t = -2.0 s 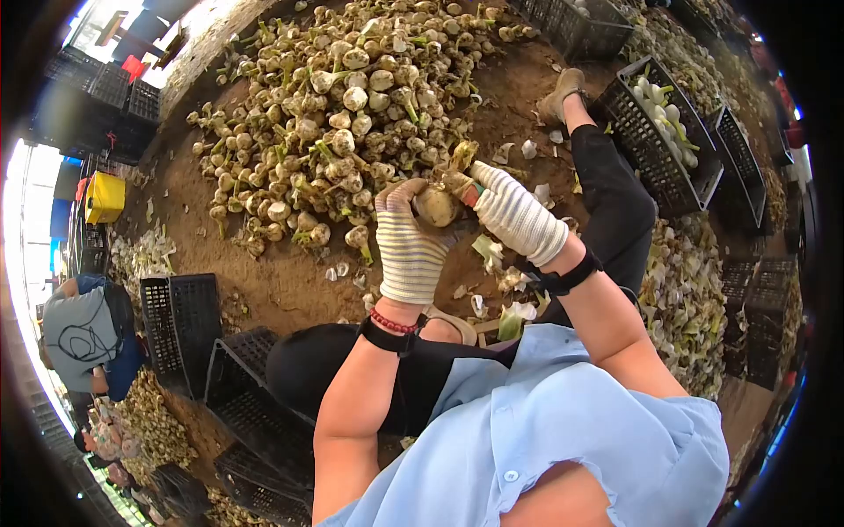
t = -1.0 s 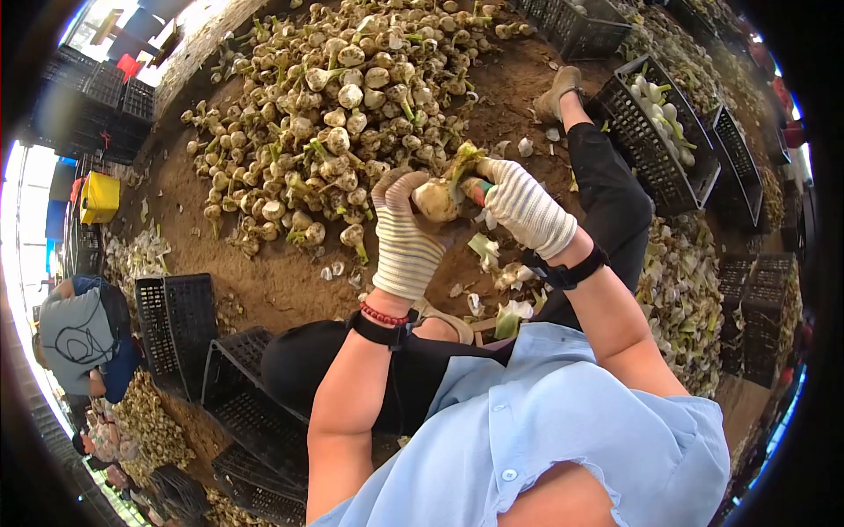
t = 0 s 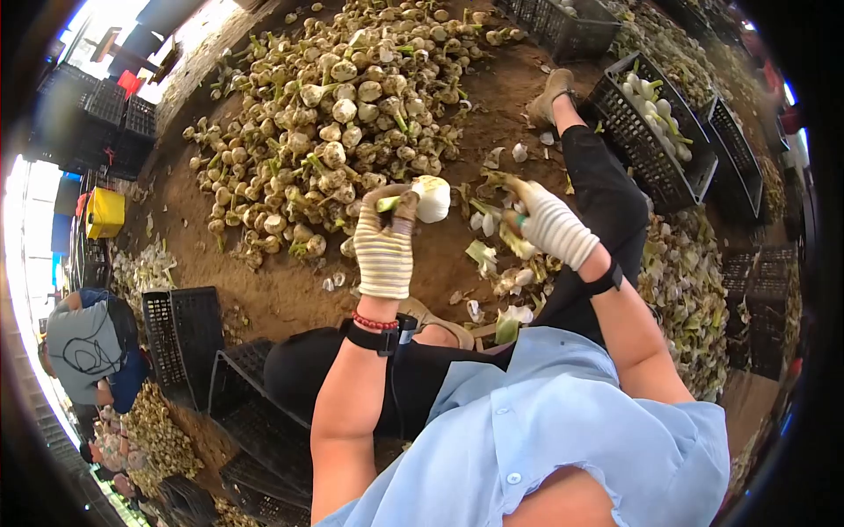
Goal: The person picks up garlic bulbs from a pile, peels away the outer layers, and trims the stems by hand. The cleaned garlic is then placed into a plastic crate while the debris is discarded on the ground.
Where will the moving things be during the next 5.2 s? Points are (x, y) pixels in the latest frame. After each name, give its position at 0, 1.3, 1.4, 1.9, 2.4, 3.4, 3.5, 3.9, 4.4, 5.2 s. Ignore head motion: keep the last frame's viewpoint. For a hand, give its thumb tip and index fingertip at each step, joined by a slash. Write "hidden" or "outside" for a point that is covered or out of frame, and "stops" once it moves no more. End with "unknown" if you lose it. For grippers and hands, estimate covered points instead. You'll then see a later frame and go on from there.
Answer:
garlic bulb: (429, 199) (643, 75) (651, 74) hidden hidden hidden hidden hidden hidden hidden
garlic bulb: hidden hidden hidden (390, 82) (388, 186) (412, 198) (406, 201) (425, 206) (428, 201) (450, 192)
small green-handled knife: (517, 221) hidden hidden hidden (426, 177) (464, 192) (467, 205) (492, 220) (459, 216) (487, 193)
left hand: (410, 199)/(405, 190) (371, 183)/(359, 172) (354, 186)/(346, 179) (334, 187)/(331, 186) (397, 199)/(371, 170) (399, 199)/(383, 180) (384, 192)/(383, 184) (397, 195)/(394, 191) (427, 205)/(414, 180) (461, 218)/(424, 176)
right hand: (507, 212)/(508, 185) (619, 91)/(608, 93) (585, 82)/(575, 86) (383, 113)/(395, 94) (417, 174)/(404, 192) (442, 192)/(427, 183) (437, 201)/(423, 194) (476, 210)/(463, 201) (442, 217)/(435, 178) (464, 180)/(457, 174)

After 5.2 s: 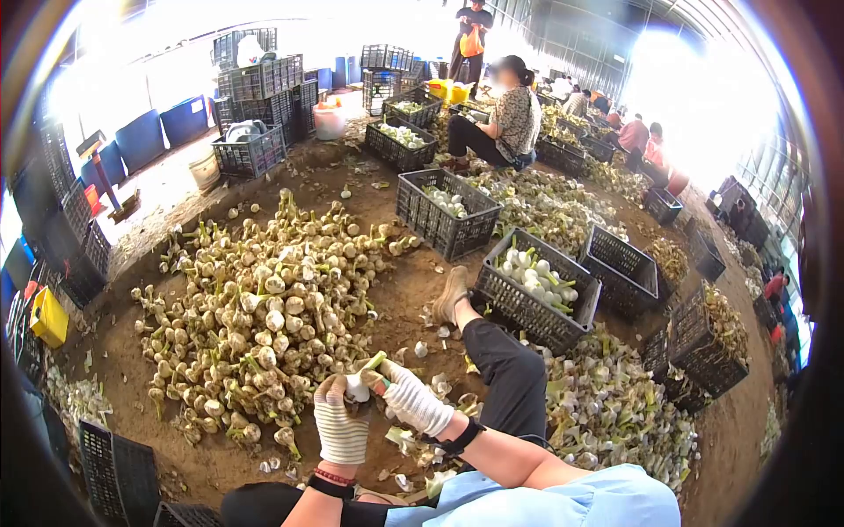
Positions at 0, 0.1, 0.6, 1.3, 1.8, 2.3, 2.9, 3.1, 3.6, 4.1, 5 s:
garlic bulb: (357, 386) (359, 387) (363, 389) (352, 389) (354, 398) (333, 392) (340, 386) (345, 383) (359, 381) (353, 373) (440, 174)
small green-handled knife: (381, 383) (379, 383) (384, 381) (379, 389) hidden hidden (361, 399) (379, 387) (390, 394) hidden hidden
left hand: (368, 403)/(338, 376) (368, 401)/(337, 376) (374, 405)/(344, 380) (361, 401)/(341, 382) (336, 390)/(348, 389) (311, 386)/(313, 381) (343, 403)/(341, 391) (337, 401)/(333, 391) (335, 391)/(332, 385) (334, 386)/(331, 376) (329, 395)/(323, 384)
right hand: (364, 377)/(360, 374) (363, 376)/(360, 374) (372, 378)/(361, 369) (364, 386)/(358, 382) (378, 397)/(367, 392) (400, 402)/(388, 389) (361, 389)/(358, 377) (375, 379)/(374, 372) (381, 389)/(382, 376) (424, 388)/(406, 374) (427, 260)/(427, 255)

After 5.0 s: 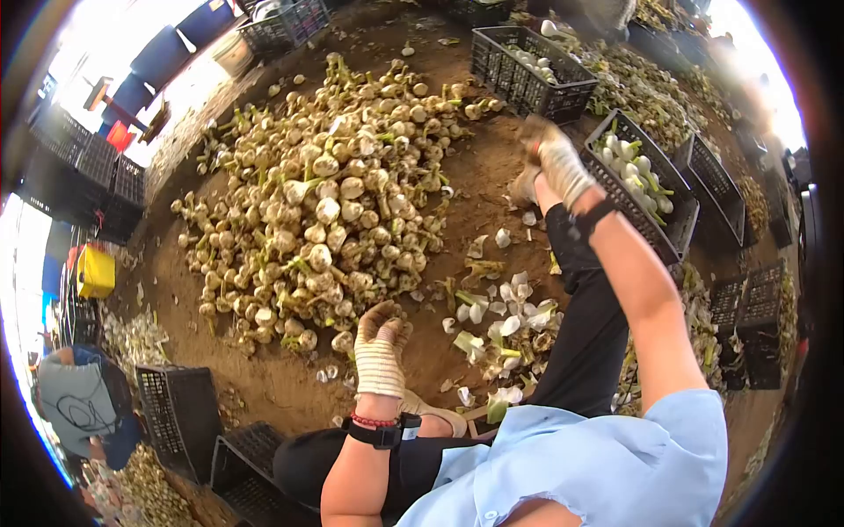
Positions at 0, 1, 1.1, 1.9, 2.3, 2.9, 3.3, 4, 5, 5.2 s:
garlic bulb: hidden (324, 280) (326, 294) (398, 337) (415, 336) (419, 330) (383, 322) (419, 326) (436, 326) (450, 324)
small green-handled knife: hidden hidden hidden (435, 332) (454, 327) hidden hidden (451, 330) (508, 333) (483, 323)
left hand: (395, 322)/(388, 306) (318, 321)/(317, 312) (321, 319)/(325, 306) (407, 350)/(395, 343) (417, 350)/(408, 340) (392, 318)/(391, 307) (350, 313)/(351, 308) (412, 352)/(410, 340) (408, 347)/(404, 343) (421, 346)/(418, 345)
right hand: (528, 138)/(526, 131) (322, 294)/(320, 260) (321, 309)/(325, 274) (412, 323)/(401, 311) (435, 327)/(433, 319) (456, 341)/(440, 330) (468, 356)/(453, 347) (453, 323)/(456, 309) (502, 323)/(497, 293) (479, 316)/(480, 303)

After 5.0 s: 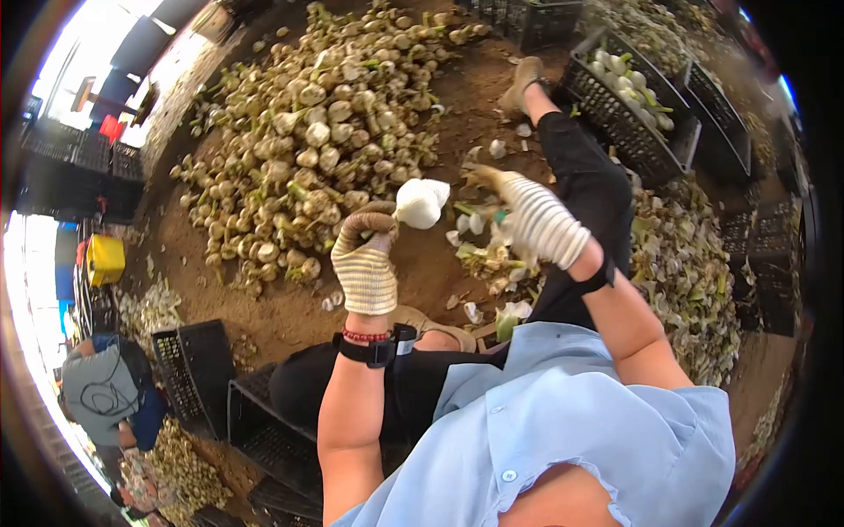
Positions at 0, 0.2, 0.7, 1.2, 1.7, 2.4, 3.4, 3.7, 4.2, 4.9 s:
garlic bulb: (418, 203) (435, 204) (457, 199) (636, 70) hidden hidden hidden hidden hidden hidden
garlic bulb: hidden hidden hidden hidden (299, 183) (360, 217) (398, 210) (408, 226) (419, 216) (421, 209)
small green-handled knife: (500, 217) (472, 207) (495, 230) hidden hidden (388, 204) (457, 208) (471, 222) (455, 218) (512, 185)
left hand: (392, 229)/(386, 222) (405, 226)/(401, 224) (432, 214)/(428, 197) (368, 222)/(358, 209) (312, 247)/(304, 239) (387, 234)/(345, 206) (394, 214)/(402, 204) (384, 217)/(383, 208) (415, 235)/(404, 215) (411, 241)/(404, 237)
right hand: (492, 206)/(483, 175) (466, 200)/(466, 186) (481, 226)/(471, 179) (569, 89)/(559, 82) (295, 198)/(306, 179) (366, 196)/(356, 194) (434, 208)/(420, 204) (451, 220)/(436, 214) (443, 211)/(439, 191) (506, 174)/(505, 167)

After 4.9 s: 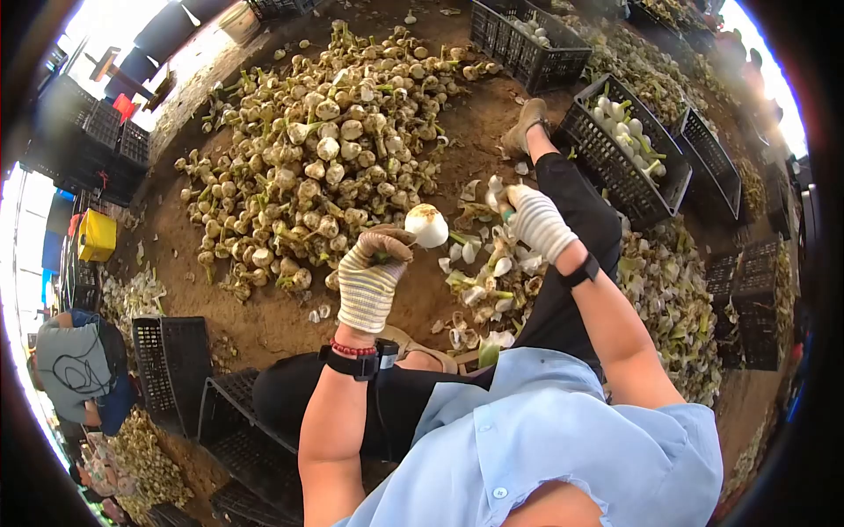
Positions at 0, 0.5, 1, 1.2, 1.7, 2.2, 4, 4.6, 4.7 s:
garlic bulb: hidden hidden hidden hidden hidden hidden (334, 167) (383, 223) (388, 224)
small green-handled knife: (508, 215) (462, 242) (463, 246) (462, 246) (470, 241) (459, 237) (347, 179) (420, 212) (423, 214)
left hand: (411, 254)/(406, 249) (412, 258)/(422, 255) (417, 258)/(424, 252) (417, 258)/(425, 253) (421, 261)/(431, 254) (439, 265)/(447, 259) (331, 227)/(317, 214) (400, 253)/(364, 210) (404, 254)/(369, 210)
right hand: (504, 204)/(503, 197) (449, 232)/(445, 210) (457, 238)/(453, 222) (458, 240)/(453, 228) (456, 229)/(460, 218) (456, 224)/(457, 214) (329, 180)/(327, 149) (402, 204)/(384, 202) (402, 204)/(388, 201)

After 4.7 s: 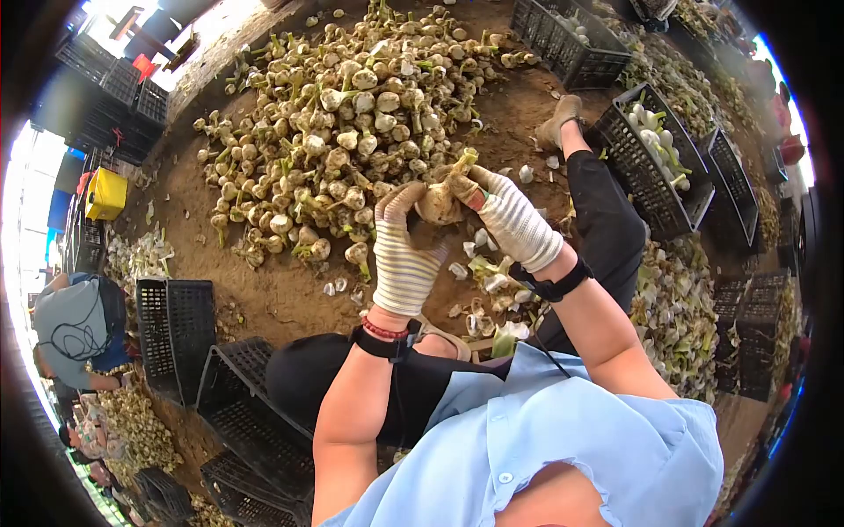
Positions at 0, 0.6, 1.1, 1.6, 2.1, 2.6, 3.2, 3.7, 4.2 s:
garlic bulb: (439, 202) (458, 203) (461, 213) (453, 212) (458, 219) (468, 208) (476, 208) (504, 204) (641, 105)
small green-handled knife: (477, 196) (500, 199) (499, 224) (497, 215) (498, 192) (514, 226) (516, 211) (510, 230) hidden
left hand: (450, 235)/(423, 185) (470, 229)/(438, 184) (442, 205)/(433, 193) (441, 217)/(432, 198) (432, 239)/(442, 222) (449, 235)/(461, 234) (453, 234)/(463, 232) (477, 218)/(483, 201) (422, 202)/(408, 181)
right hand: (459, 183)/(439, 178) (482, 194)/(473, 192) (479, 214)/(466, 208) (488, 202)/(485, 183) (497, 176)/(496, 168) (494, 214)/(491, 192) (495, 207)/(499, 209) (496, 226)/(499, 181) (488, 113)/(483, 113)

